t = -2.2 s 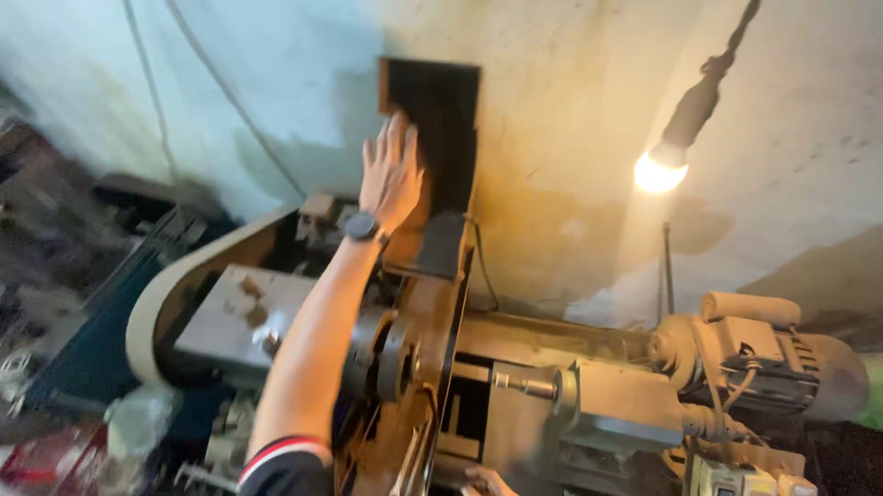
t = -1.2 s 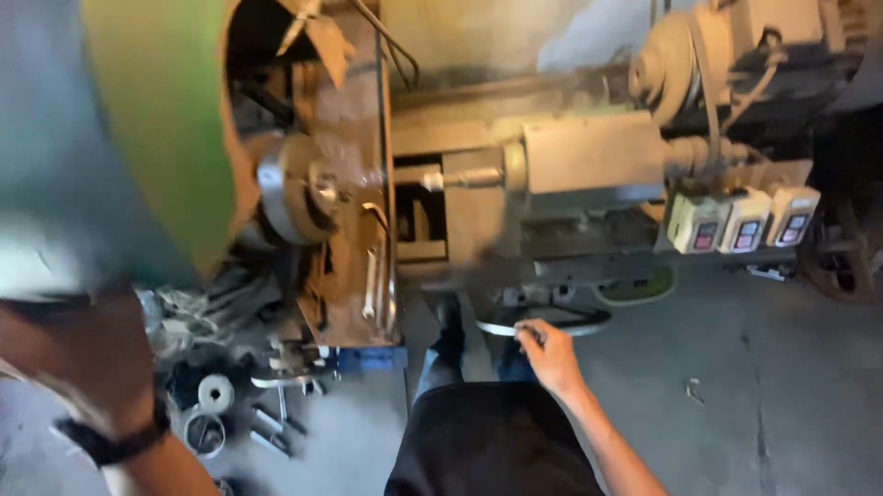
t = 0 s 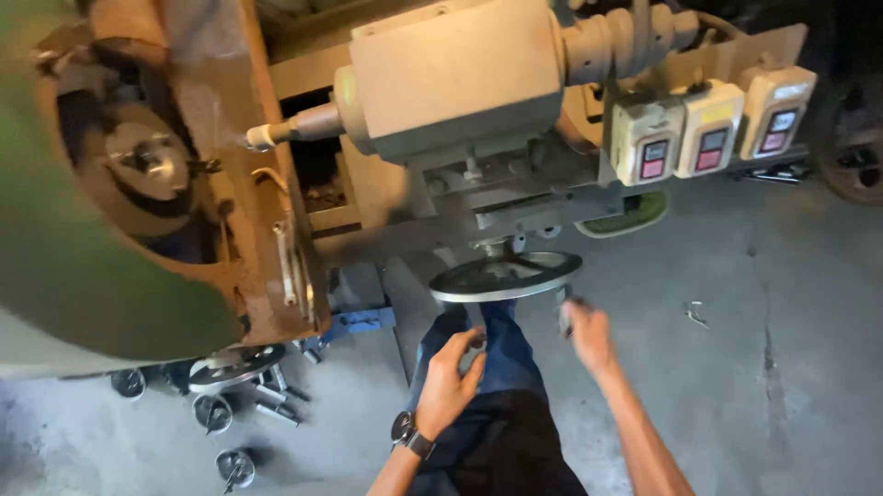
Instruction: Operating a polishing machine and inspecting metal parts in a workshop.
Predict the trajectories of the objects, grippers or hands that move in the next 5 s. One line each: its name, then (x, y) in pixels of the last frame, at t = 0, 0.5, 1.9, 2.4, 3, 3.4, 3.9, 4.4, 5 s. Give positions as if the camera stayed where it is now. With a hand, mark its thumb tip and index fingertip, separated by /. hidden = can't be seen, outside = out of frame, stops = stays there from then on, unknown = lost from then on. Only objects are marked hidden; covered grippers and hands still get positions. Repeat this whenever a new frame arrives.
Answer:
metal handwheel with crank handle: (505, 277) (525, 270) (437, 309) (437, 309) (437, 309) (462, 274) (469, 267) (478, 272) (462, 274)
sliding grinding spindle head: (455, 80) (455, 80) (455, 80) (455, 80) (455, 80) (303, 79) (302, 69) (316, 71) (311, 78)
left hand: (484, 354)/(483, 328) (448, 355)/(445, 334) (452, 207)/(435, 158) (450, 184)/(441, 150) (435, 197)/(426, 148) (380, 158)/(345, 93) (385, 155)/(347, 79) (392, 161)/(359, 85) (394, 168)/(351, 87)
right hand: (554, 303)/(547, 311) (557, 278)/(566, 272) (514, 198)/(559, 160) (508, 185)/(553, 157) (565, 176)/(575, 162) (546, 268)/(554, 267) (523, 283)/(537, 289) (411, 292)/(415, 301) (512, 287)/(514, 295)

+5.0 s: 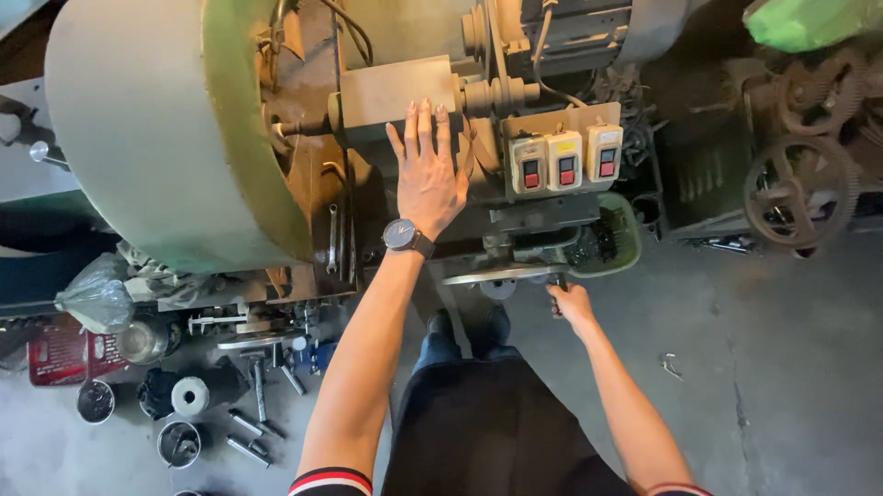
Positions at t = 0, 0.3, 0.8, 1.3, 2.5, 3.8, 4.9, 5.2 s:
curved green and grey machine guard: (166, 135) (166, 135) (166, 135) (166, 135) (166, 135) (187, 112) (184, 96) (184, 96)
metal handwheel with crank handle: (502, 274) (502, 272) (512, 274) (501, 267) (517, 268) (510, 261) (494, 255) (491, 260)
sliding grinding spindle head: (397, 101) (400, 97) (404, 93) (392, 88) (392, 89) (407, 83) (382, 79) (390, 83)
left hand: (462, 171)/(436, 105) (461, 173)/(440, 103) (467, 165)/(443, 102) (462, 166)/(431, 97) (467, 171)/(430, 96) (188, 258)/(243, 230) (434, 153)/(411, 96) (441, 160)/(424, 99)
right hand: (545, 286)/(547, 294) (548, 286)/(556, 299) (448, 295)/(450, 308) (529, 284)/(532, 294) (453, 294)/(454, 301) (454, 287)/(454, 293) (512, 276)/(515, 283) (538, 276)/(541, 286)

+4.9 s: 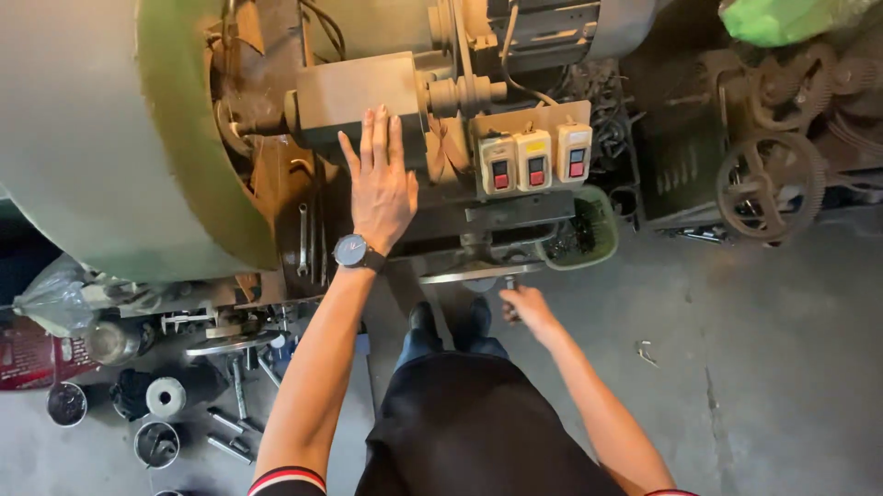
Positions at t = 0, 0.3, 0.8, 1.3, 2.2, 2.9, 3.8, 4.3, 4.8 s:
sliding grinding spindle head: (359, 99) (367, 103) (364, 105) (363, 99) (372, 99) stops
left hand: (415, 175)/(389, 117) (423, 181)/(402, 120) (422, 184)/(398, 122) (430, 172)/(396, 115) (429, 184)/(406, 119) (441, 185)/(413, 117) stops
right hand: (501, 293)/(503, 300) (526, 291)/(531, 302) (427, 303)/(431, 314) (506, 294)/(509, 302) (425, 300)/(427, 310) (537, 288)/(545, 300) (476, 297)/(476, 305) (536, 285)/(544, 296) (437, 298)/(440, 312)

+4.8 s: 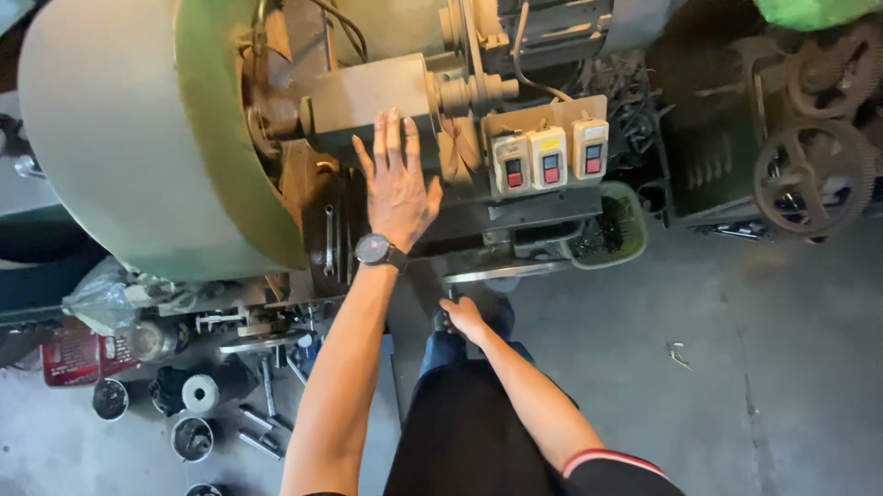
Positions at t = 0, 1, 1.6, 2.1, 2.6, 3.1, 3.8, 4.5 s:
sliding grinding spindle head: (370, 101) (352, 89) (367, 84) (357, 91) (354, 95) (364, 98) (362, 94) (341, 90)
left hand: (438, 183)/(405, 117) (440, 177)/(404, 108) (440, 174)/(408, 108) (438, 177)/(408, 111) (433, 180)/(400, 118) (413, 179)/(404, 119) (417, 182)/(405, 120) (424, 185)/(401, 119)
right hand: (444, 298)/(447, 312) (504, 293)/(504, 303) (480, 297)/(483, 308) (541, 290)/(549, 301) (437, 302)/(440, 316) (527, 295)/(532, 303) (458, 301)/(461, 310) (547, 296)/(546, 302)

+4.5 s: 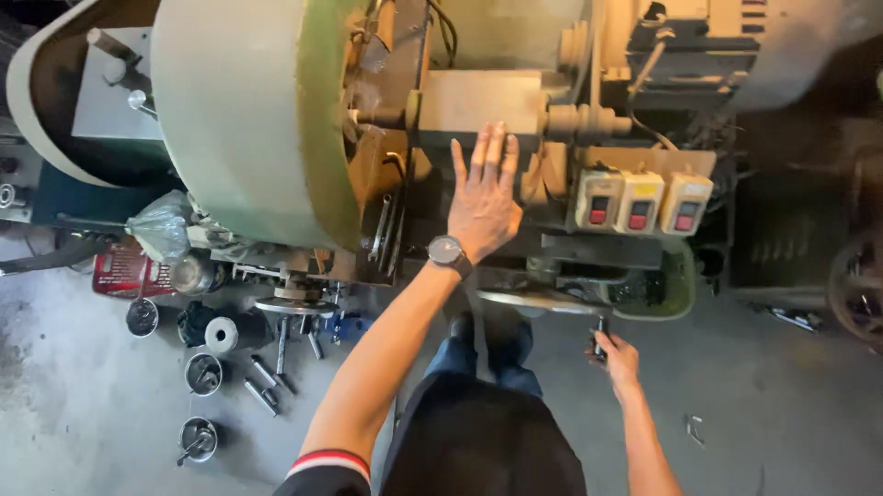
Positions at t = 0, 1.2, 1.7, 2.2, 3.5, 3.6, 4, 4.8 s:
curved green and grey machine guard: (255, 117) (255, 117) (255, 117) (255, 117) (255, 117) (255, 117) (255, 117) (116, 108)
metal handwheel with crank handle: (544, 302) (559, 307) (559, 307) (548, 299) (572, 286) (572, 290) (540, 341) (500, 336)
sliding grinding spindle head: (480, 109) (579, 122) stops
left hand: (511, 205)/(507, 136) (573, 264)/(590, 216) (591, 269)/(593, 213) (528, 330)/(529, 311) (572, 342)/(575, 321) (575, 348)/(578, 327) (489, 391)/(488, 365) (225, 251)/(147, 225)
right hand: (595, 333)/(591, 337) (610, 265)/(634, 220) (619, 263)/(636, 213) (586, 335)/(592, 331) (511, 336)/(511, 330) (531, 342)/(529, 340) (592, 374)/(597, 359) (333, 359)/(331, 351)

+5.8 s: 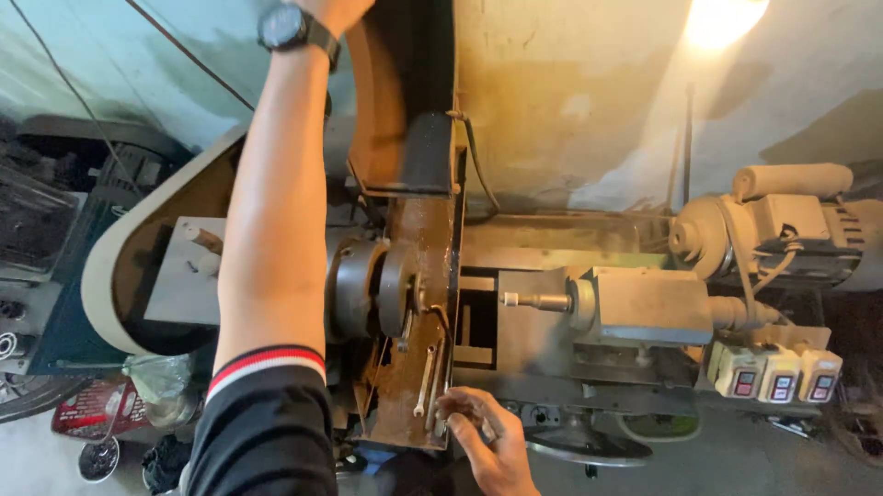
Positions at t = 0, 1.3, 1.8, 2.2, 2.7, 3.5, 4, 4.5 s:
curved green and grey machine guard: (403, 90) (392, 226) stops
grey cloth rag: hidden (315, 442) outside outside (431, 360) (420, 387) (429, 398) (415, 399)
round metal chuck: (375, 289) (375, 289) (375, 289) (375, 289) (345, 329) (333, 339) (327, 352) (323, 348)
left hand: (416, 38)/outside outside/(171, 480) outside outside (325, 267)/(302, 251) (313, 451)/(299, 431) (300, 291)/(287, 283) (291, 296)/(268, 294)
right hand: (456, 417)/(452, 394) (399, 486)/(400, 443) outside outside (420, 383)/(435, 348) (407, 364)/(403, 333) (425, 378)/(419, 352) (396, 367)/(385, 345)

